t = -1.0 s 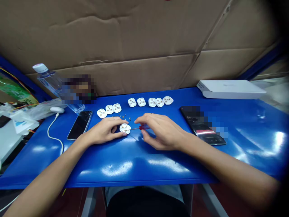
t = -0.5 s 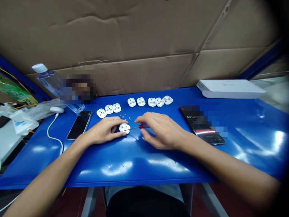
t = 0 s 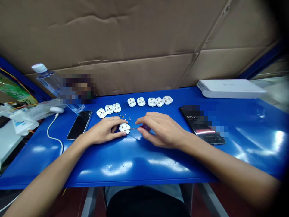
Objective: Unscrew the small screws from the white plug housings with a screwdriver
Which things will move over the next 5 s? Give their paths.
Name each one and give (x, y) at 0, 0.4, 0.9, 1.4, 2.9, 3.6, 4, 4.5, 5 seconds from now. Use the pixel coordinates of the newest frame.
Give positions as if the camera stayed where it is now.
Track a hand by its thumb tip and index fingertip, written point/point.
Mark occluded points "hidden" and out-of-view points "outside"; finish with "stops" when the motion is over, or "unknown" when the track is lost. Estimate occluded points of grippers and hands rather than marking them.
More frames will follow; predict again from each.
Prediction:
red-handled screwdriver: (142, 127) (141, 126) (139, 117) (140, 115) (142, 115) (142, 124) (138, 125) (140, 125) (140, 124)
white plug housing: (125, 128) (125, 128) (125, 130) (125, 130) (123, 107) stops
white plug housing: (131, 102) (131, 102) (131, 102) (131, 102) hidden (123, 130) (125, 130) (127, 129) (127, 128)
left hand: (127, 134)/(129, 124) (127, 135)/(129, 125) (125, 127)/(130, 123) (124, 125)/(130, 120) unknown
right hand: (139, 128)/(136, 125) (142, 127)/(136, 125) (141, 120)/(138, 118) (142, 118)/(138, 116) (143, 118)/(138, 114) (143, 123)/(140, 123) (139, 126)/(137, 126) (143, 123)/(140, 126) (143, 123)/(140, 125)

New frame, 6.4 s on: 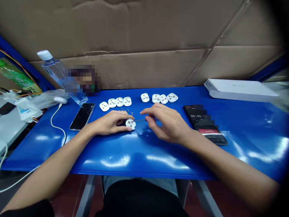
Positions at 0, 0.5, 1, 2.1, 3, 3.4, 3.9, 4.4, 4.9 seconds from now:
red-handled screwdriver: (146, 119) (146, 118) (147, 120) (146, 119) (146, 119) (147, 119) (146, 119) (150, 110) (146, 109)
left hand: (133, 131)/(136, 122) (132, 130)/(136, 120) (132, 131)/(136, 121) (132, 131)/(136, 120) (132, 131)/(137, 121) (132, 131)/(137, 121) (132, 131)/(136, 121) (133, 129)/(136, 120) (132, 120)/(135, 112)
right hand: (147, 118)/(140, 116) (149, 118)/(142, 113) (145, 121)/(142, 114) (147, 119)/(141, 116) (147, 120)/(142, 115) (148, 121)/(141, 117) (146, 118)/(141, 114) (153, 111)/(148, 106) (149, 110)/(143, 107)

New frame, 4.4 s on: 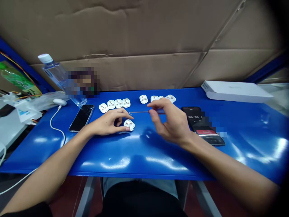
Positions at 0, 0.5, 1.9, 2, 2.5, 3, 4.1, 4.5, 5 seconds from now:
red-handled screwdriver: (148, 112) (145, 110) (146, 118) stops
left hand: (131, 130)/(134, 121) (130, 121)/(134, 114) (130, 132)/(133, 122) stops
right hand: (151, 112)/(146, 107) (147, 111)/(141, 109) (148, 116)/(142, 113) (147, 116)/(141, 114) (144, 115)/(140, 114) (142, 119)/(138, 116) (142, 120)/(139, 115) (143, 121)/(137, 117) (144, 119)/(139, 112)

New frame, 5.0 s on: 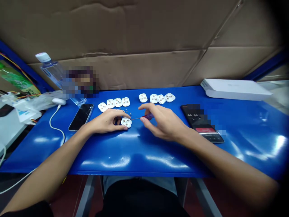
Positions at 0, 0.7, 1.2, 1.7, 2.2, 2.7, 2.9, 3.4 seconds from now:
right hand: (143, 118)/(138, 111) (144, 119)/(138, 111) (142, 118)/(139, 110) (143, 118)/(138, 112) (145, 118)/(139, 113) (145, 118)/(139, 112) (143, 117)/(140, 113) (147, 113)/(145, 113)

